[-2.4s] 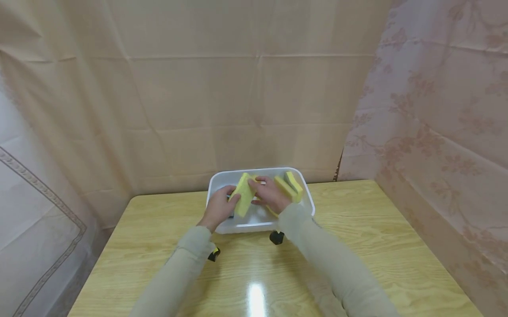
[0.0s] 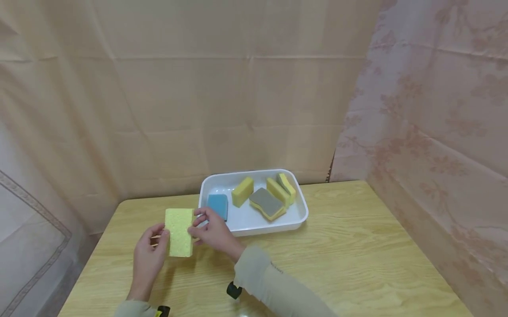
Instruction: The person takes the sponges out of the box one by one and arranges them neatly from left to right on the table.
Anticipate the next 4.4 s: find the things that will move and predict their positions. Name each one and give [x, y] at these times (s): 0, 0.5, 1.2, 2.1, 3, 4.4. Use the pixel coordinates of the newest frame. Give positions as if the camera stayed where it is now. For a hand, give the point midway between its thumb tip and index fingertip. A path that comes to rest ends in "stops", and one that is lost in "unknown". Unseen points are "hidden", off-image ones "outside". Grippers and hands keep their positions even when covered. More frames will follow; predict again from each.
flat pale yellow sponge: [179, 232] [171, 242] [169, 245] [177, 244] [171, 253] [173, 255]
left hand: [167, 227] [159, 239] [157, 244] [164, 242] [164, 252] [164, 256]
right hand: [191, 223] [185, 229] [182, 235] [186, 242] [183, 255] [184, 269]

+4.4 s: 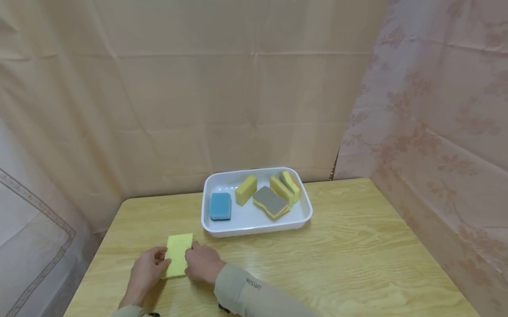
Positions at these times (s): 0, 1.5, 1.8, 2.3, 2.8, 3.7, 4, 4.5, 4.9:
blue sponge: [221, 206] [221, 206] [221, 206] [221, 207] [224, 207] [229, 214] [229, 215] [231, 215] [233, 212]
left hand: [168, 255] [206, 209] [214, 200] [218, 198] [222, 203] [222, 208] [223, 207] stops
right hand: [189, 268] [224, 202] [231, 201] [232, 205] [231, 206] [237, 214] [238, 214] [239, 215] [241, 208]

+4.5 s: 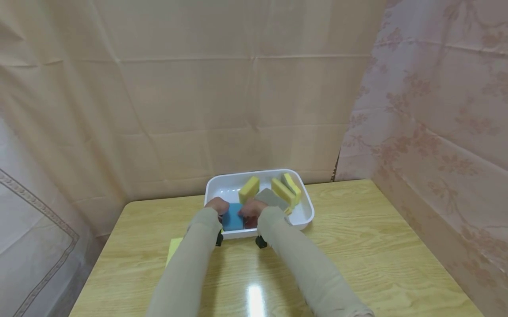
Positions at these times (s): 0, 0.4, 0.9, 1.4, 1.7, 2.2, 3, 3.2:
blue sponge: [233, 217] [235, 214] [234, 210] [233, 207] [233, 209] [225, 212] [211, 224] [209, 231]
left hand: [226, 209] [227, 206] [224, 203] [225, 197] [223, 199] [214, 201] [202, 210] [198, 215]
right hand: [241, 216] [243, 210] [243, 203] [241, 197] [240, 197] [234, 199] [222, 212] [220, 217]

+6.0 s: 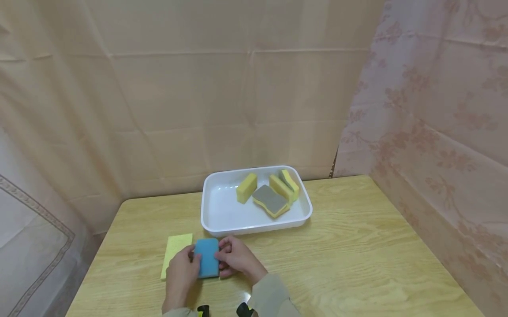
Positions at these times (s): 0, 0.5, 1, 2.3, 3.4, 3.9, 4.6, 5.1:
left hand: [196, 250] [197, 252] [197, 250] [221, 226] [229, 188] [231, 176] [234, 180] [237, 187]
right hand: [217, 252] [217, 252] [216, 252] [242, 214] [251, 182] [252, 182] [250, 177] [250, 182]

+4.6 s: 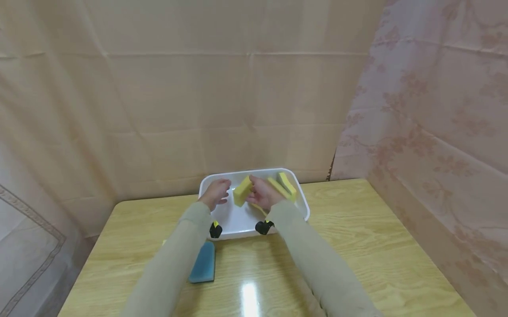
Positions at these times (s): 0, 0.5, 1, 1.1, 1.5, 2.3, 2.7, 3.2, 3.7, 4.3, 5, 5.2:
left hand: [231, 182] [234, 189] [236, 191] [239, 191] [240, 193] [237, 197] [237, 195] [233, 195] [230, 195] [231, 188] stops
right hand: [248, 179] [247, 184] [245, 187] [244, 190] [245, 193] [245, 194] [245, 192] [246, 187] stops

